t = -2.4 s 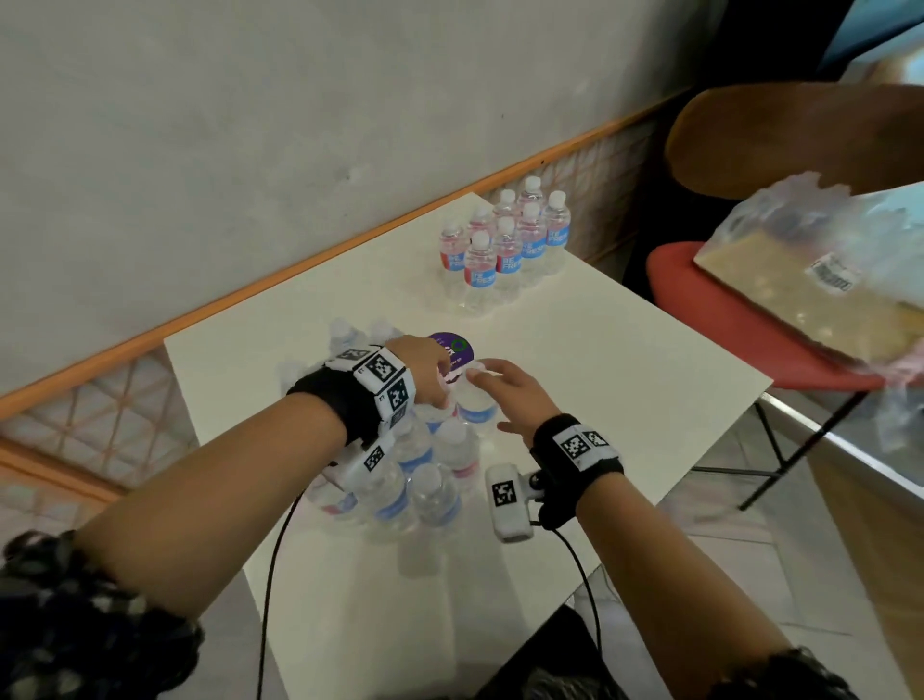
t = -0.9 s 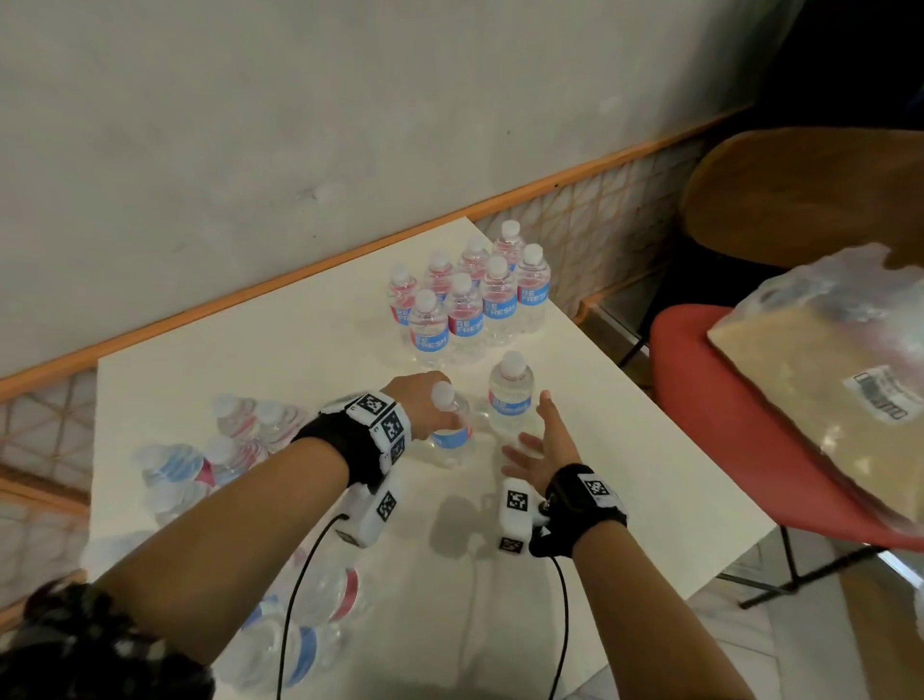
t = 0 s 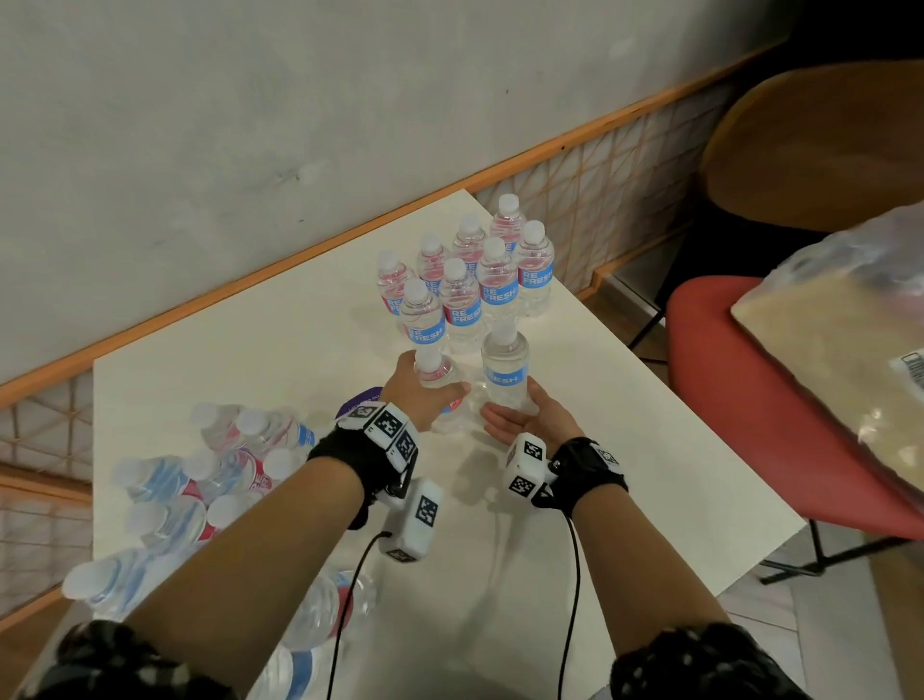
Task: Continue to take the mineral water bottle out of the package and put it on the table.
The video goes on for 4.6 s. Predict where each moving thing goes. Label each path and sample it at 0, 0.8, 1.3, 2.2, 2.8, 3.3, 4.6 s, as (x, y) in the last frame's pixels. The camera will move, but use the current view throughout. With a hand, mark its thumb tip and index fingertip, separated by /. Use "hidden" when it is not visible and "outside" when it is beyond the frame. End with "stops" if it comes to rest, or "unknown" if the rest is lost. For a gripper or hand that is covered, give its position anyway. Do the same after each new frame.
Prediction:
small clear water bottle: (439, 388) (442, 379) (448, 375) (442, 364) (439, 364) (436, 362) (437, 354)
small clear water bottle: (505, 365) (493, 359) (494, 358) (485, 347) (484, 345) (482, 344) (480, 337)
left hand: (467, 382)/(428, 358) (457, 406)/(428, 359) (468, 403)/(435, 363) (463, 386)/(428, 361) (457, 389)/(427, 366) (457, 383)/(426, 367) (467, 366)/(434, 364)
right hand: (523, 383)/(513, 396) (488, 397)/(504, 367) (492, 393)/(507, 366) (499, 377)/(505, 363) (484, 382)/(499, 356) (475, 383)/(496, 351) (480, 380)/(497, 345)

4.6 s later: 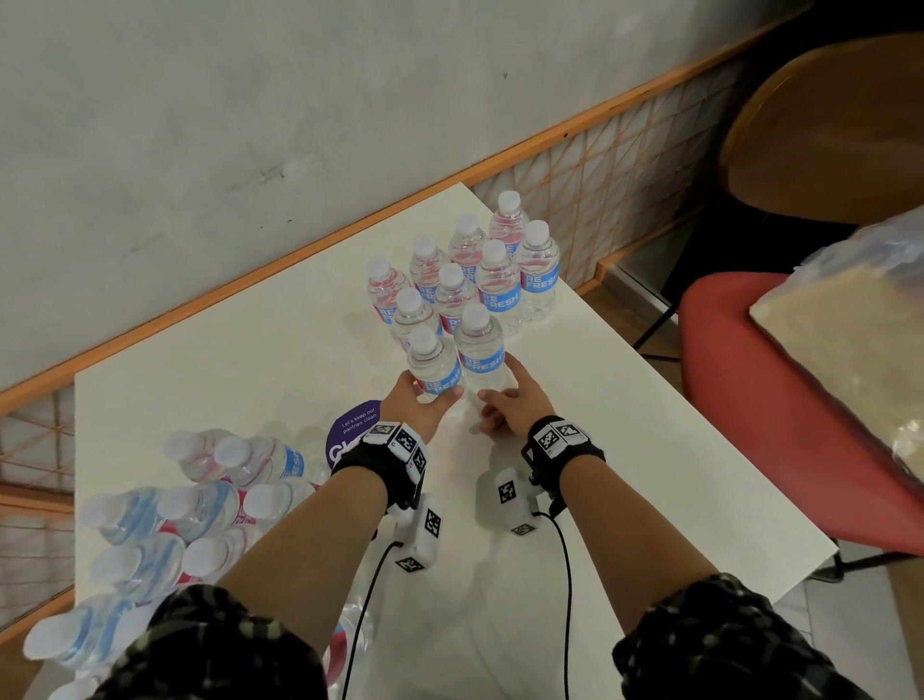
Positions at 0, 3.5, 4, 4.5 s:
left hand: (467, 382)/(432, 376) (540, 358)/(524, 345) (559, 365)/(538, 331) (571, 406)/(524, 344)

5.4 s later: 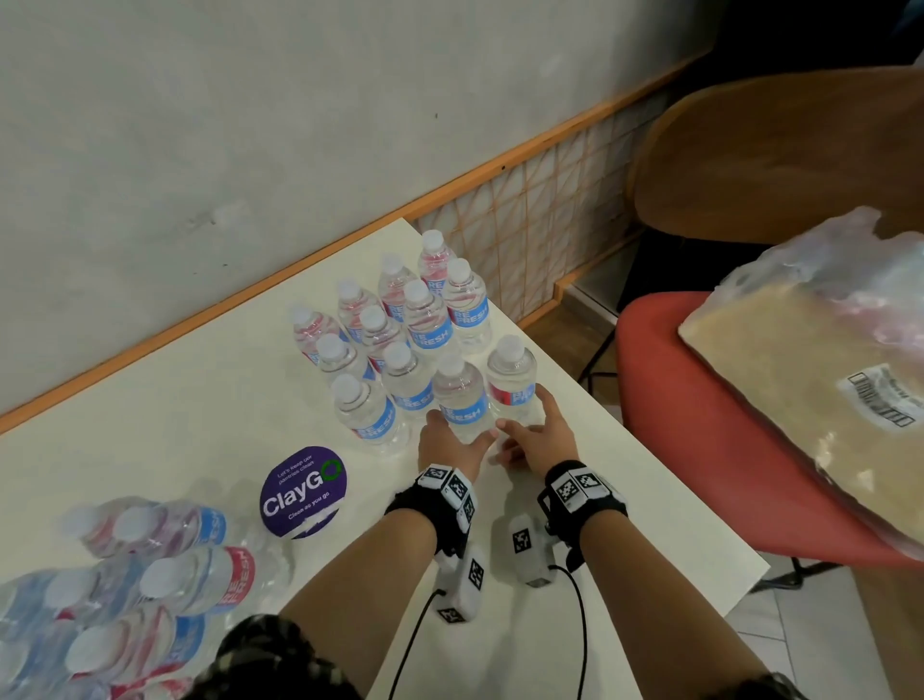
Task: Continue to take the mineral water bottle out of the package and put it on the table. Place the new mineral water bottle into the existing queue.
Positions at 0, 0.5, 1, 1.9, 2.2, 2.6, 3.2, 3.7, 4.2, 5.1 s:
small clear water bottle: (462, 397) (463, 385) (461, 373) (448, 349) stops
small clear water bottle: (511, 378) (506, 362) (502, 352) (490, 331) stops
left hand: (496, 428)/(450, 419) (495, 415)/(460, 431) (486, 410)/(464, 429) (468, 395)/(468, 426) (462, 394)/(467, 423) (463, 391)/(467, 412) (389, 443)/(364, 453) (402, 426)/(370, 427) (384, 467)/(357, 482) outside
right hand: (500, 421)/(526, 387) (503, 410)/(516, 369) (500, 397)/(517, 363) (490, 378)/(505, 346) (494, 377)/(507, 347) (496, 375)/(511, 346) (455, 432)/(450, 427) (446, 443)/(441, 417) (448, 462)/(444, 442) outside/(208, 689)

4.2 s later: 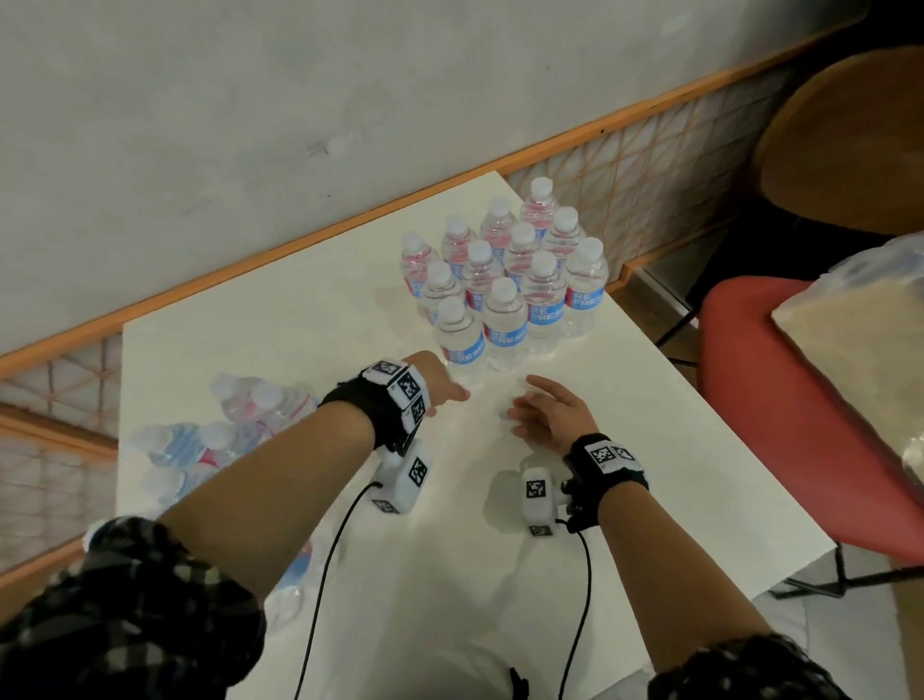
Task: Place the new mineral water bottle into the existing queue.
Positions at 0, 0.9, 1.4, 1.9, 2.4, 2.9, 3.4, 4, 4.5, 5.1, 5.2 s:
small clear water bottle: hidden (184, 659) (188, 657) (428, 553) (536, 398) (563, 358) (567, 344) (566, 341) (567, 338) (572, 333) (573, 332)
small clear water bottle: hidden (233, 599) (270, 567) (500, 483) (614, 365) (614, 349) (618, 330) (613, 320) (610, 315) stops
left hand: (471, 392)/(445, 401) (217, 626)/(201, 592) (211, 613)/(221, 605) (454, 534)/(452, 506) (551, 381)/(546, 358) (570, 385)/(550, 346) (562, 384)/(550, 366) (569, 377)/(548, 357) (581, 375)/(550, 353) (582, 374)/(559, 363) (581, 373)/(558, 363)
right hand: (526, 399)/(523, 382) (290, 611)/(310, 543) (273, 576)/(311, 519) (481, 484)/(529, 453) (589, 380)/(629, 350) (586, 386)/(617, 357) (600, 375)/(629, 353) (603, 363)/(624, 331) (589, 356)/(622, 325) (598, 355)/(618, 321) (598, 354)/(617, 320)

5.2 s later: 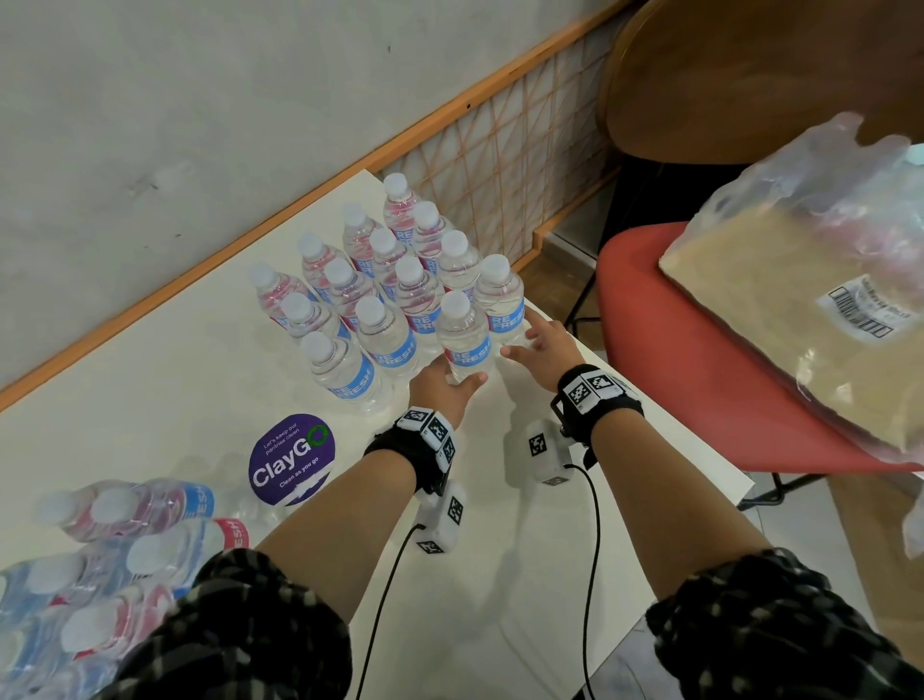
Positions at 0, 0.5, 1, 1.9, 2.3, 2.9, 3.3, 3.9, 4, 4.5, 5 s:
small clear water bottle: (118, 619) (118, 619) (118, 619) (121, 639) (122, 648) (148, 633) (211, 595) (369, 450) (369, 448) (368, 424) (358, 421)
small clear water bottle: (192, 547) (192, 547) (192, 547) (192, 547) (192, 547) (201, 543) (268, 508) (429, 409) (430, 409) (430, 396) (421, 395)
left hand: (486, 372)/(464, 364) (477, 370)/(438, 358) (477, 372)/(433, 354) (161, 642)/(168, 600) outside/(83, 618) (114, 646)/(118, 601) (179, 595)/(184, 554) (367, 440)/(360, 405) (378, 447)/(362, 408) (384, 450)/(342, 396) (372, 444)/(345, 404)
right hand: (501, 346)/(514, 305) (499, 348)/(511, 307) (496, 350)/(511, 305) (281, 587)/(286, 585) (210, 594)/(240, 573) (188, 585)/(220, 516) (250, 548)/(290, 482) (424, 447)/(454, 392) (421, 453)/(454, 399) (428, 443)/(453, 397) (409, 440)/(445, 390)

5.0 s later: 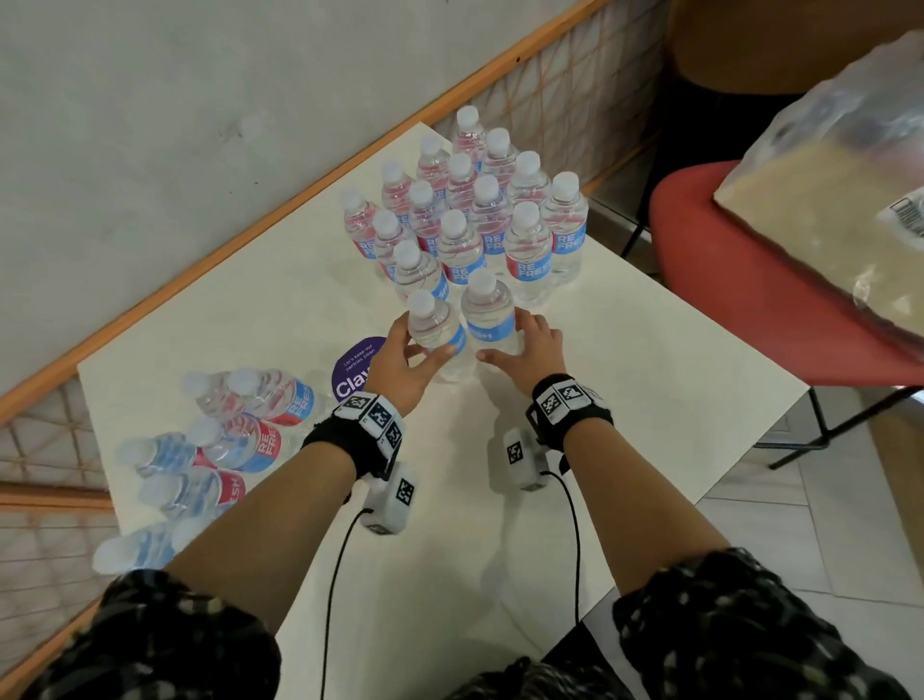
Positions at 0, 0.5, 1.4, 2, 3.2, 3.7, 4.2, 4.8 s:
small clear water bottle: (436, 329) (437, 332) (445, 319) (451, 316) stops
small clear water bottle: (489, 312) (480, 307) (482, 289) (491, 286) stops
left hand: (452, 345)/(425, 315) (474, 356)/(438, 341) (475, 342)/(451, 339) (474, 359)/(432, 326) (480, 350)/(421, 307) (465, 362)/(409, 314) (308, 456)/(314, 417) (167, 548)/(141, 540)
right hand: (479, 351)/(510, 311) (483, 357)/(509, 316) (493, 331)/(515, 311) (498, 332)/(543, 301) (497, 322)/(516, 300) (509, 331)/(528, 314) (399, 396)/(403, 379) (180, 563)/(199, 515)

